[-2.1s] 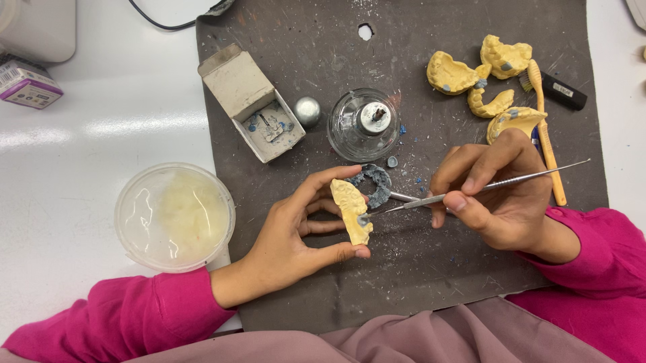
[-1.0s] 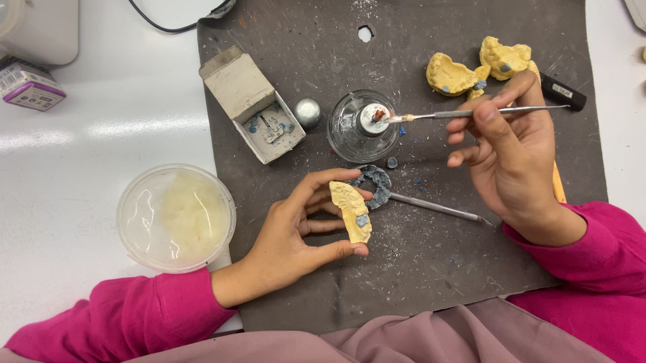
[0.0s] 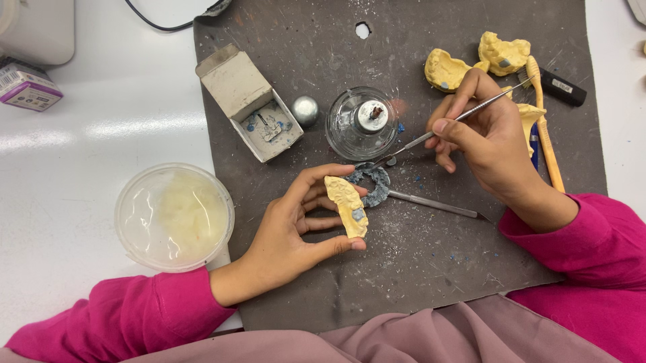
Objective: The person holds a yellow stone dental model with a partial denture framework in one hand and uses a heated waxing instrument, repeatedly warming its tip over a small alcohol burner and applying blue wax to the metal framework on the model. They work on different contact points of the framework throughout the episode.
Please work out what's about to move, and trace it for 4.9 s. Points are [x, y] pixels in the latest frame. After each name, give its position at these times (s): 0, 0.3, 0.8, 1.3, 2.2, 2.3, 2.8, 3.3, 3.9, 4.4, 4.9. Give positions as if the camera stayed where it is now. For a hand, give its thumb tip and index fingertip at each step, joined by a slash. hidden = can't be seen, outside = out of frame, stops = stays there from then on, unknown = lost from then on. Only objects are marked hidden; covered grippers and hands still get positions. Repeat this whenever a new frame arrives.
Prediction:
double-ended metal waxing instrument: [452, 123] [451, 118] [440, 121] [468, 104] [465, 169] [466, 171] stops
right hand: [438, 120]/[456, 111] [434, 117]/[451, 109] [435, 115]/[449, 110] [477, 94]/[488, 98] [452, 170]/[472, 152] [451, 175]/[471, 157] [448, 179]/[467, 162] stops

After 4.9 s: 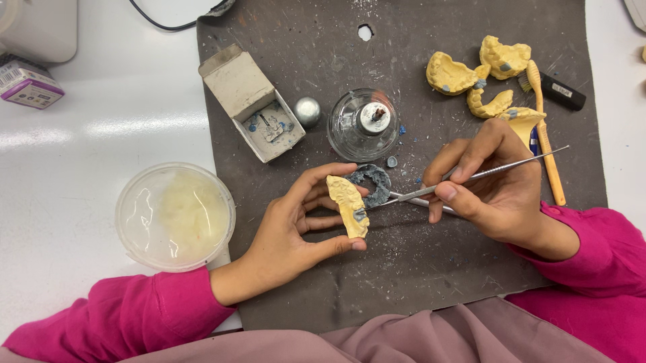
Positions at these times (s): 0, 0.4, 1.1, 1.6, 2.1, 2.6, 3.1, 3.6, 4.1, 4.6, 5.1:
double-ended metal waxing instrument: [464, 178] [465, 178] [464, 178] [464, 178] [465, 178] [465, 178] [464, 177] [465, 178] [467, 178] [482, 173] [488, 176]
left hand: [360, 248]/[352, 168] [359, 248]/[353, 169] [360, 248]/[353, 169] [360, 248]/[353, 169] [360, 248]/[353, 169] [359, 248]/[353, 169] [359, 247]/[352, 168] [359, 247]/[352, 169] [359, 248]/[353, 169] [358, 247]/[354, 171] [353, 238]/[355, 183]
right hand: [445, 185]/[465, 168] [445, 185]/[465, 169] [445, 186]/[466, 168] [445, 185]/[465, 167] [445, 185]/[465, 167] [446, 184]/[465, 168] [446, 184]/[466, 166] [445, 185]/[465, 167] [446, 184]/[466, 167] [459, 180]/[480, 162] [474, 178]/[497, 159]

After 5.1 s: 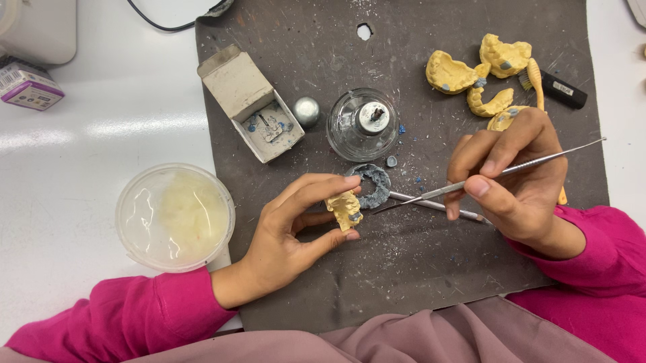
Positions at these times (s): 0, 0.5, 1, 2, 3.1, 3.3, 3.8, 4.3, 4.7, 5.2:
yellow half-arch dental model: [345, 210] [340, 208] [342, 197] [340, 203] [342, 216] [342, 209] [344, 201] [342, 197] [339, 192] [339, 205]
double-ended metal waxing instrument: [489, 175] [523, 161] [486, 107] [482, 109] [489, 127] [456, 138] [447, 122] [436, 119] [443, 124] [478, 120]
left hand: [353, 237]/[356, 182] [356, 249]/[335, 156] [353, 237]/[328, 141] [350, 244]/[335, 156] [358, 260]/[338, 173] [354, 248]/[338, 165] [353, 240]/[338, 154] [352, 235]/[331, 148] [345, 226]/[332, 146] [350, 244]/[327, 151]
right hand: [475, 177]/[498, 158] [522, 141]/[573, 128] [501, 101]/[519, 100] [496, 105]/[510, 110] [490, 123]/[504, 112] [453, 138]/[468, 132] [438, 126]/[450, 117] [429, 121]/[439, 114] [446, 119]/[454, 112] [482, 113]/[498, 109]

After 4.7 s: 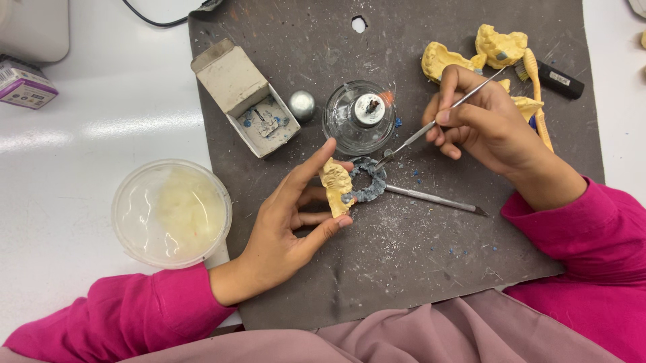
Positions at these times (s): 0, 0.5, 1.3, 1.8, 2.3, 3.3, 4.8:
yellow half-arch dental model: [337, 188] [337, 200] [340, 209] [340, 215] [333, 221] [355, 231] [366, 233]
double-ended metal waxing instrument: [440, 118] [475, 113] [472, 100] [488, 111] [498, 122] [501, 165] [508, 253]
left hand: [344, 221]/[329, 141] [349, 239]/[324, 146] [353, 250]/[329, 170] [354, 256]/[323, 178] [352, 259]/[313, 189] [362, 274]/[344, 187] [357, 282]/[371, 186]
right hand: [444, 113]/[451, 106] [479, 106]/[495, 101] [488, 93]/[475, 94] [488, 108]/[493, 119] [493, 120]/[501, 131] [493, 163]/[501, 162] [457, 255]/[472, 237]

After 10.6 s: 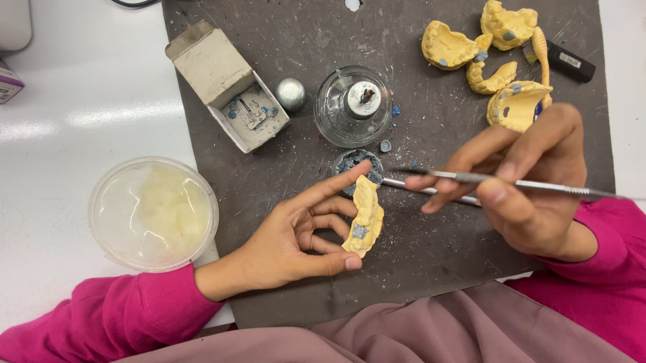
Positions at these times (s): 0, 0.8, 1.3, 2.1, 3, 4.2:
yellow half-arch dental model: [365, 216] [358, 205] [359, 206] [351, 200] [349, 197] [353, 190]
double-ended metal waxing instrument: [518, 184] [485, 113] [468, 112] [461, 119] [455, 110] [478, 92]
left hand: [356, 268]/[365, 165] [353, 246]/[357, 155] [353, 250]/[357, 158] [350, 243]/[345, 153] [348, 240]/[344, 149] [352, 233]/[347, 144]
right hand: [490, 178]/[510, 154] [473, 109]/[488, 101] [458, 111]/[473, 101] [421, 126]/[437, 118] [423, 122]/[433, 112] [465, 87]/[478, 84]

